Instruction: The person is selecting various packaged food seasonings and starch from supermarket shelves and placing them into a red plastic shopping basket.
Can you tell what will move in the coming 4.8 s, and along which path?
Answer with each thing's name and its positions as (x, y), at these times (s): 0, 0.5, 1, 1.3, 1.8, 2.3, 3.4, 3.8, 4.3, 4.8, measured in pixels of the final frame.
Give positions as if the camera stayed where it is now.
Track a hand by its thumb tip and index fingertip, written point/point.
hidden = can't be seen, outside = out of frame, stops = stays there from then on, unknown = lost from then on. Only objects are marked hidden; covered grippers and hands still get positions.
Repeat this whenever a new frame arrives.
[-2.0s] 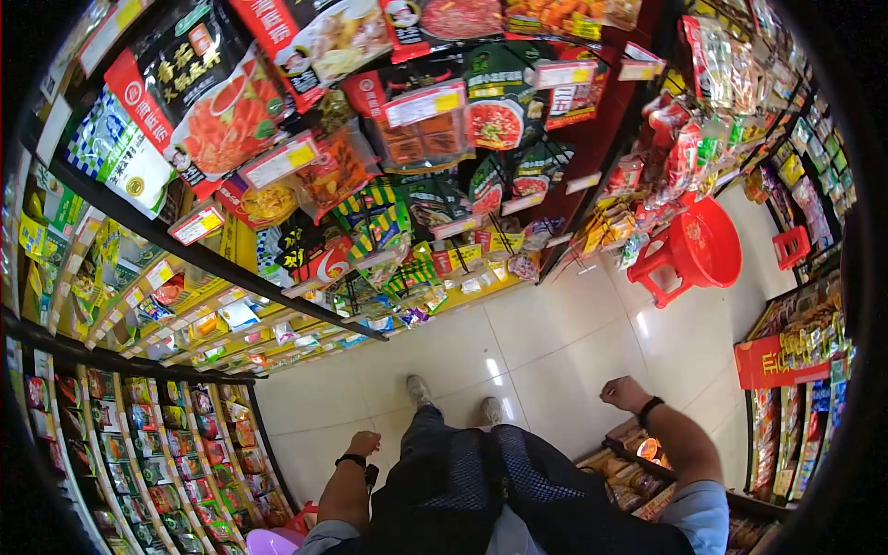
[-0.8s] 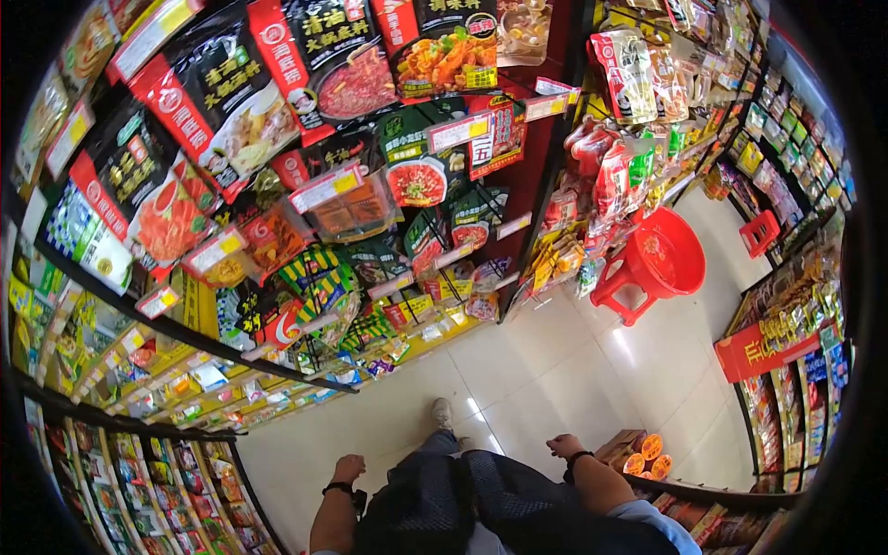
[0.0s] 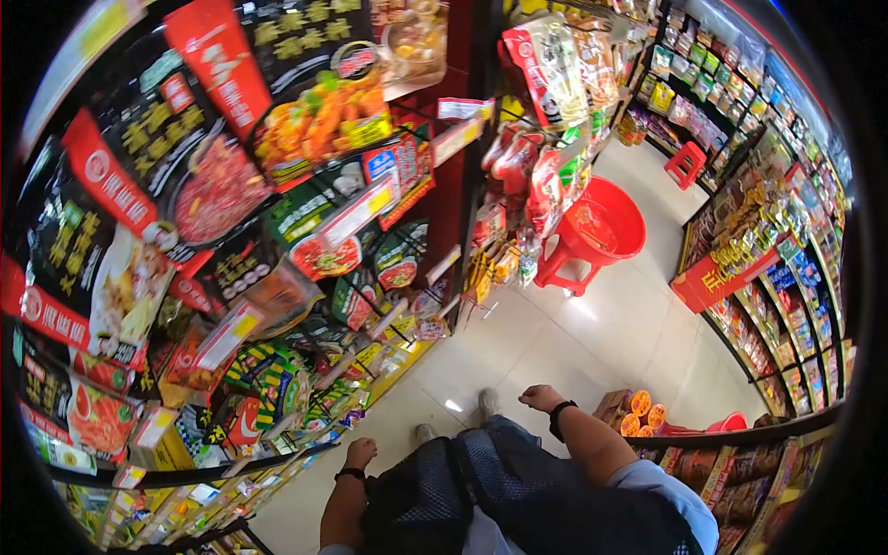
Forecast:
green garlic crayfish seasoning pouch: (400, 258) (400, 258) (400, 258) (398, 258) (407, 257) (453, 303) (503, 335) (519, 329) (519, 333) (513, 338)
green spicy crayfish seasoning pouch with red chilies: (355, 298) (355, 298) (355, 298) (355, 298) (355, 298) (355, 298) (355, 298) (356, 306) (372, 318) (391, 331)
left hand: (373, 436)/(376, 441) (399, 407)/(399, 410) (398, 302)/(374, 295) (393, 282)/(373, 276) (399, 276)/(393, 282) (426, 306)/(431, 313) (402, 330)/(396, 325) (351, 314)/(331, 316) (368, 304)/(361, 302) (377, 347)/(376, 345)
right hand: (518, 395)/(524, 393) (544, 355)/(547, 358) (564, 345)/(567, 344) (556, 348)/(557, 351) (535, 347)/(536, 347) (513, 335)/(510, 327) (525, 352)/(517, 347) (539, 340)/(533, 335) (540, 345)/(533, 339) (536, 354)/(529, 350)

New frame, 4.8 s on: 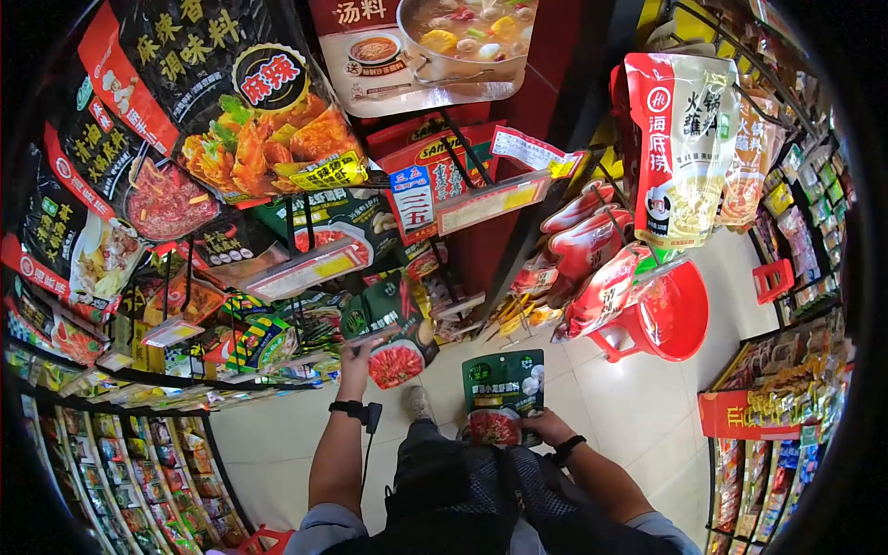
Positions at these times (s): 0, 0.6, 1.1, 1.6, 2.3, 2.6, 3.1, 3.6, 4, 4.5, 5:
green garlic crayfish seasoning pouch: (502, 397) (502, 400) (504, 401) (498, 397) (492, 387) (486, 383) (565, 401) (611, 412) (649, 361) (663, 305) (622, 285)
green spicy crayfish seasoning pouch with red chilies: (388, 330) (393, 355) (389, 353) (379, 325) (373, 362) (419, 365) (550, 388) (615, 331) (643, 283) (663, 272) (637, 279)
left hand: (370, 338)/(371, 334) (372, 354)/(374, 349) (367, 351)/(366, 345) (364, 327)/(366, 325) (362, 347)/(368, 355) (423, 362)/(425, 370) (544, 389)/(542, 395) (605, 330)/(598, 333) (636, 288)/(634, 296) (660, 289)/(659, 295) (622, 288)/(621, 292)
right hand: (517, 421)/(514, 412) (519, 419)/(515, 415) (521, 423)/(517, 413) (518, 416)/(515, 410) (504, 415)/(503, 416) (496, 416)/(495, 422) (574, 439)/(571, 437) (618, 435)/(612, 437) (662, 375)/(656, 385) (680, 319)/(678, 321) (648, 298)/(647, 302)

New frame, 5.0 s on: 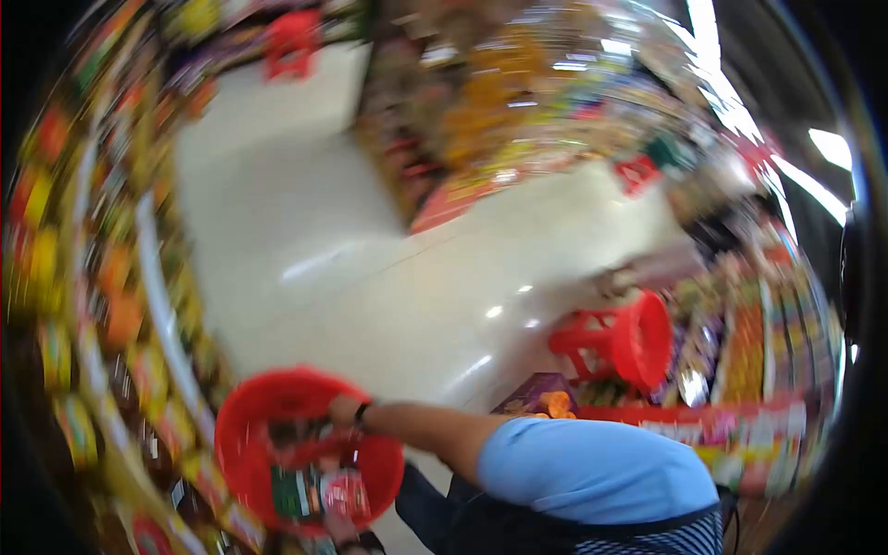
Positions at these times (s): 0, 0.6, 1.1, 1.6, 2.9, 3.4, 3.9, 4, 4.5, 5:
green garlic crayfish seasoning pouch: (308, 438) (323, 386) (323, 390) (325, 384) (362, 422) (389, 433) outside outside outside outside
green spicy crayfish seasoning pouch with red chilies: (319, 493) (310, 443) (310, 443) (315, 437) (303, 460) (395, 535) outside outside outside outside
left hand: (328, 491)/(330, 479) (339, 483)/(325, 480) (331, 515)/(338, 503) (322, 456)/(326, 454) (326, 465)/(324, 459) (402, 531)/(400, 519) outside outside outside outside
right hand: (333, 419)/(338, 411) (343, 388)/(336, 377) (406, 464)/(406, 459) (319, 374)/(315, 349) (343, 409)/(348, 400) (407, 412)/(397, 412) outside outside outside outside

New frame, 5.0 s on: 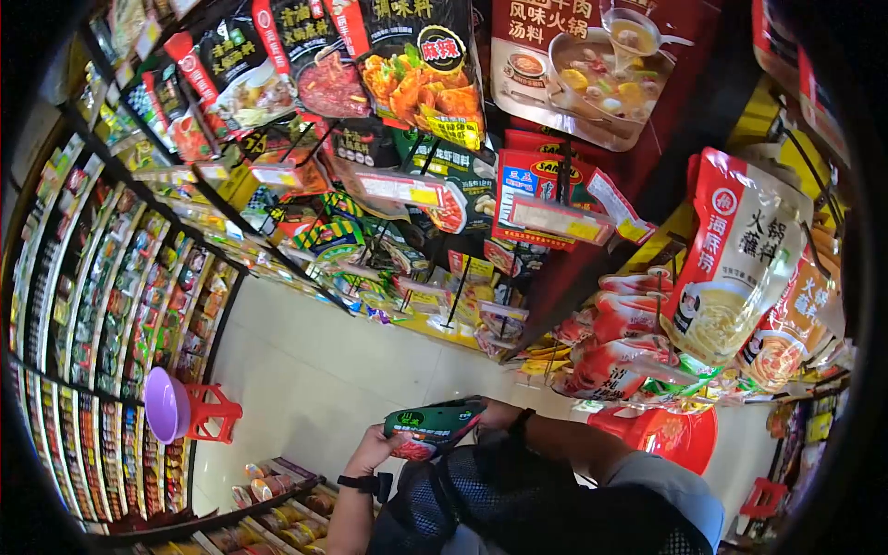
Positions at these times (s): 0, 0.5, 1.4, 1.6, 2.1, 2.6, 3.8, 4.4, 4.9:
green garlic crayfish seasoning pouch: (462, 408) (415, 368) (429, 356) (437, 333) (475, 312) (467, 312) (508, 272) (488, 257) (488, 257)
green spicy crayfish seasoning pouch with red chilies: (429, 429) (383, 383) (355, 370) (352, 367) (359, 372) (364, 373) (335, 369) (344, 354) (351, 322)
left hand: (409, 433)/(410, 430) (368, 383)/(372, 384) (341, 368)/(347, 368) (341, 364)/(347, 365) (345, 368)/(348, 368) (351, 368)/(357, 368) (322, 370)/(327, 370) (335, 357)/(338, 359) (343, 317)/(351, 320)
right hand: (464, 422)/(457, 408) (418, 387)/(413, 376) (451, 377)/(451, 376) (456, 351)/(460, 347) (497, 332)/(504, 328) (496, 332)/(498, 331) (531, 275)/(527, 278) (456, 347)/(448, 349) (455, 422)/(449, 424)

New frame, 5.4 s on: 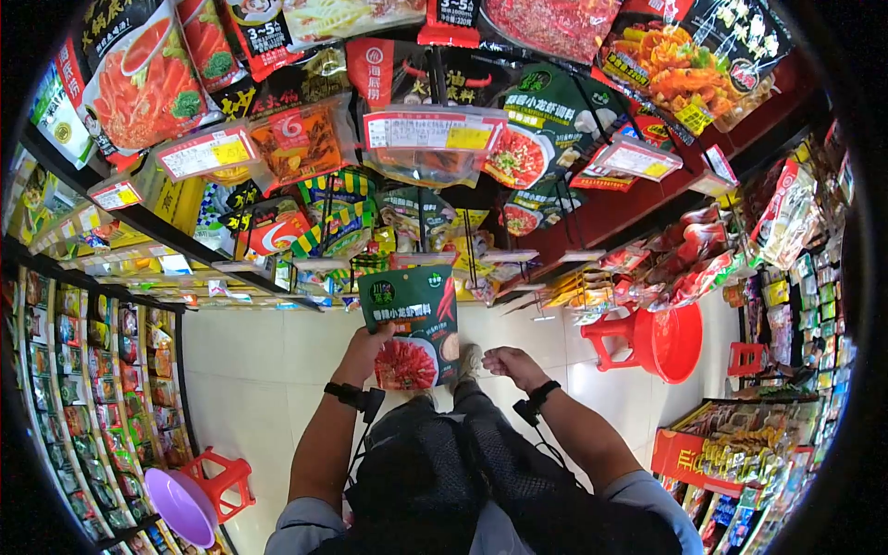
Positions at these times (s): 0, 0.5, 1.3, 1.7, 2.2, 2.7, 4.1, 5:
green spicy crayfish seasoning pouch with red chilies: (411, 326) (412, 325) (425, 334) (425, 330) (429, 328) (436, 327) (449, 335) (440, 357)
left hand: (393, 322)/(399, 324) (392, 317)/(399, 318) (404, 324)/(416, 327) (407, 323)/(420, 323) (402, 302)/(406, 296) (405, 298)/(414, 294) (438, 355)/(439, 342) (432, 378)/(431, 367)
right hand: (498, 348)/(487, 351) (481, 341)/(469, 343) (457, 362)/(452, 355) (458, 357)/(449, 354) (460, 350)/(452, 349) (465, 339)/(455, 342) (504, 305)/(495, 296) (549, 231)/(548, 216)

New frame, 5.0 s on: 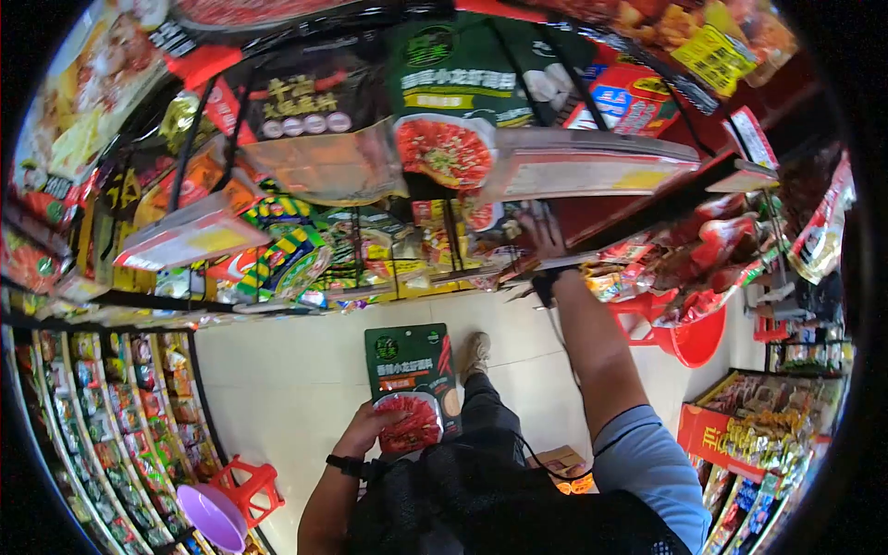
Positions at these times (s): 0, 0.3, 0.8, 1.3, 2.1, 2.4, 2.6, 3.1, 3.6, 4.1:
green garlic crayfish seasoning pouch: (499, 218) (507, 209) (510, 207) (519, 249) (532, 222) stops
green spicy crayfish seasoning pouch with red chilies: (412, 387) (402, 380) (396, 379) (422, 376) (427, 360) (456, 356) (469, 353) (466, 339) (495, 320) (514, 283)
left hand: (404, 411)/(404, 398) (391, 407)/(392, 393) (385, 405)/(385, 393) (410, 401)/(411, 387) (417, 391)/(418, 374) (442, 382)/(447, 366) (450, 378)/(456, 365) (446, 360)/(455, 348) (441, 348)/(442, 334) (410, 380)/(417, 376)
right hand: (526, 230)/(525, 210) (486, 227)/(490, 216) (522, 229)/(516, 225) (547, 255)/(539, 255) (513, 285)/(499, 283) (501, 344)/(480, 354) (520, 344)/(497, 348) (504, 327)/(494, 324) (529, 313)/(520, 309) (543, 283)/(540, 273)

